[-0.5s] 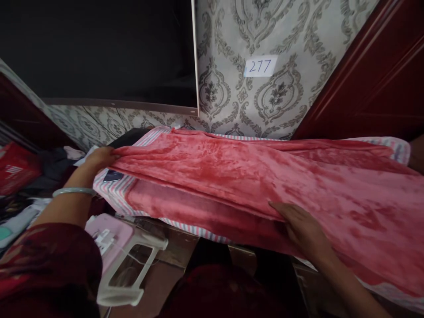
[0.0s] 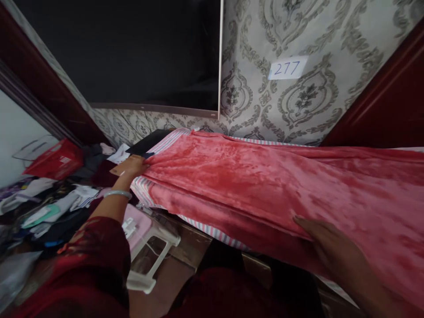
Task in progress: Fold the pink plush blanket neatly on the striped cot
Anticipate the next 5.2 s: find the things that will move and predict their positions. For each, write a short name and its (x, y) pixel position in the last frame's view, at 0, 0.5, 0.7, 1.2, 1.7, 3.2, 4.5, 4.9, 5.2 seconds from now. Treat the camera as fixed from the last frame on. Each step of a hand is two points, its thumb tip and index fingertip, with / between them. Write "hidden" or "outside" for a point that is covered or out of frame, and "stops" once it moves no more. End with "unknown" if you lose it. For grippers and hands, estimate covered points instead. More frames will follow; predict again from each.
pink plush blanket: (282, 196) (276, 195) (275, 194) (277, 190) (263, 191) (263, 178) (252, 178) (256, 181) (265, 181)
right hand: (311, 236)/(291, 222) (309, 245)/(290, 230) (305, 244)/(289, 230) (252, 212)/(244, 199) (232, 205)/(221, 205) (204, 199)/(197, 182) unknown

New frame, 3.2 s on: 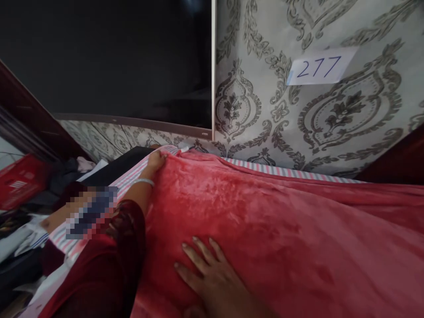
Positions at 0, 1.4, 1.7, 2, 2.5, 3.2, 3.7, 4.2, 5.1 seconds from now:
pink plush blanket: (291, 247) (268, 232) (289, 278) (322, 307) (326, 310) (333, 308) (347, 288) (302, 245) (329, 256)
left hand: (167, 157)/(164, 158) (191, 179)/(188, 175) unknown

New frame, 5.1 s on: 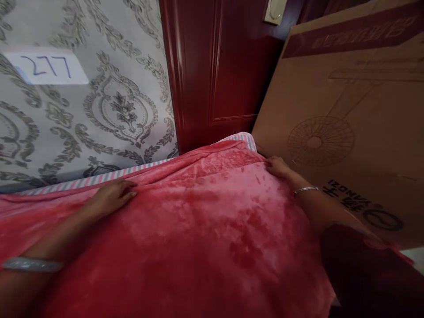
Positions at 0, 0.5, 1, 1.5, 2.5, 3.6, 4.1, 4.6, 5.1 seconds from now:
pink plush blanket: (152, 243) (155, 234) (154, 229) (157, 234) (143, 246) (154, 241) (188, 229) (186, 228) (156, 235)
left hand: (135, 190)/(136, 187) (137, 184)/(135, 186) (138, 185)/(137, 186) (141, 182)/(138, 186) (173, 258)/(186, 230) (207, 172)/(206, 175) (216, 156)/(210, 155) (212, 162)/(207, 162) unknown
right hand: (267, 168)/(261, 163) (265, 157)/(262, 153) (264, 159)/(265, 155) (283, 174)/(286, 174) (317, 198)/(321, 195) (313, 199)/(316, 200) (316, 198)/(320, 199) stops

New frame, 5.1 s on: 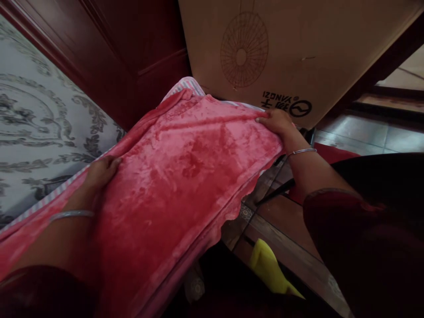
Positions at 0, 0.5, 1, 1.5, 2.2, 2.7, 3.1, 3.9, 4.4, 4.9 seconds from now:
pink plush blanket: (139, 212) (137, 211) (135, 212) (124, 219) (128, 216) (130, 216) (131, 216) (132, 211) (133, 210) (135, 209)
right hand: (255, 120)/(260, 119) (255, 120)/(261, 119) (259, 120)/(262, 118) (271, 118)/(269, 122) (267, 118)/(272, 119) (263, 119)/(268, 118) (266, 120)/(267, 119) (263, 116)/(266, 118) (271, 121)/(277, 124) (276, 124)/(281, 124)

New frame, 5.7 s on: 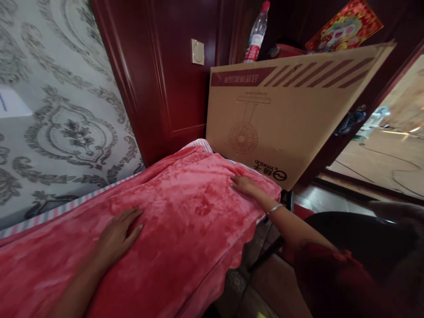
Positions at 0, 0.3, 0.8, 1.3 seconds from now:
pink plush blanket: (139, 243) (140, 238) (141, 233) (141, 242)
right hand: (230, 183)/(230, 178) (226, 161)/(224, 155) (218, 154)/(215, 151) (215, 159)/(214, 159)

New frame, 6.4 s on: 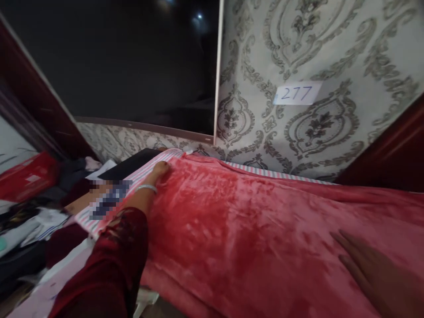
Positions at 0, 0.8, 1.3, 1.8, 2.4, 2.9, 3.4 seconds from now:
pink plush blanket: (285, 243) (271, 235) (269, 234) (274, 249) (300, 262) (316, 271) (337, 300)
left hand: (169, 164)/(168, 167) (172, 152)/(168, 151) (175, 155)/(170, 156) (177, 161)/(173, 158) (196, 184)/(195, 174) (199, 200)/(198, 186) (223, 295)/(225, 276)

